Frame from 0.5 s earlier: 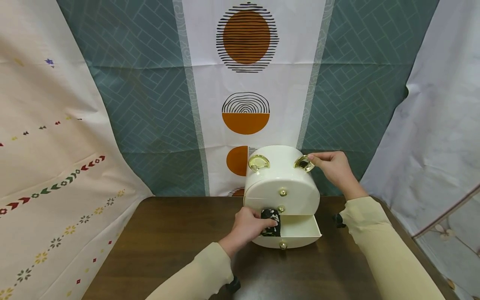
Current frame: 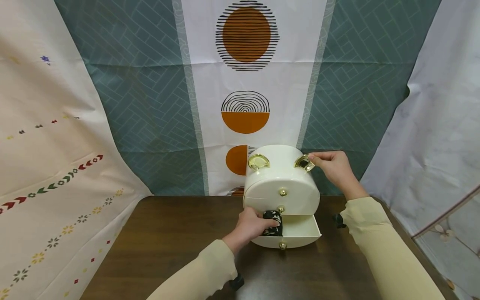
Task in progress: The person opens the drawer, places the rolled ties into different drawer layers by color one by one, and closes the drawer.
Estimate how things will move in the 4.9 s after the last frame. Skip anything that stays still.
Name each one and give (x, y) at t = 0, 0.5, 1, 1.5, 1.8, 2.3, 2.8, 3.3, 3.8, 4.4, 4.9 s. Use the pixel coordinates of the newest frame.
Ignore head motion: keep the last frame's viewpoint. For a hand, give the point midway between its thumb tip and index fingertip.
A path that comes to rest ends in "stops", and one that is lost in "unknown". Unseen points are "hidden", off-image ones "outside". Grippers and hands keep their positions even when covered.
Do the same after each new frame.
left hand: (269, 226) (274, 224) (277, 224) (278, 224) (278, 224) (275, 223) (267, 212) (276, 227) (281, 244) (284, 247) (283, 247)

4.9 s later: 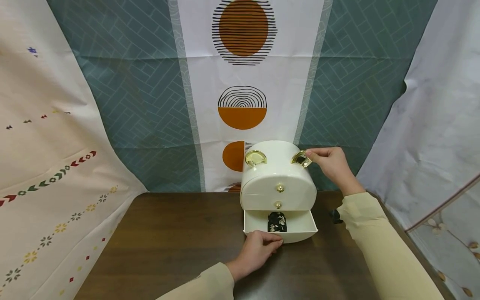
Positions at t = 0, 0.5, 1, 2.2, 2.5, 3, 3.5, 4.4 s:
cream drawer with gold knob: (282, 232) (282, 233) (282, 232) (281, 224) (280, 223) (280, 219) (280, 216) (280, 214)
left hand: (280, 243) (281, 242) (280, 240) (278, 232) (278, 230) (277, 226) (277, 223) (276, 217)

